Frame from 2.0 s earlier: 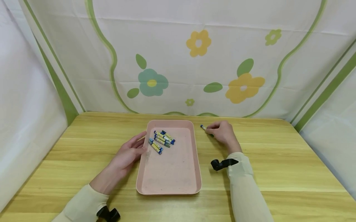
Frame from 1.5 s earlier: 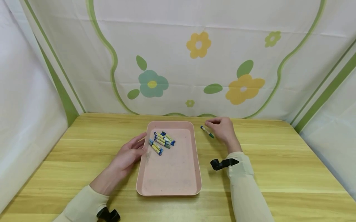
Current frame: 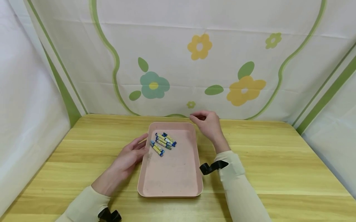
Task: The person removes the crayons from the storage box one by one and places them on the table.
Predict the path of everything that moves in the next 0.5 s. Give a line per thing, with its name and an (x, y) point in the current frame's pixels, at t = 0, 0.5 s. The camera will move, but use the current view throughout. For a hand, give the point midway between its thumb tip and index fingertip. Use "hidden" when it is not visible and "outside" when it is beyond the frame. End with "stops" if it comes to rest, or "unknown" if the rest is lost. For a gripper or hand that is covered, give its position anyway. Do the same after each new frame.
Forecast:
right hand: (190, 116) (182, 118)

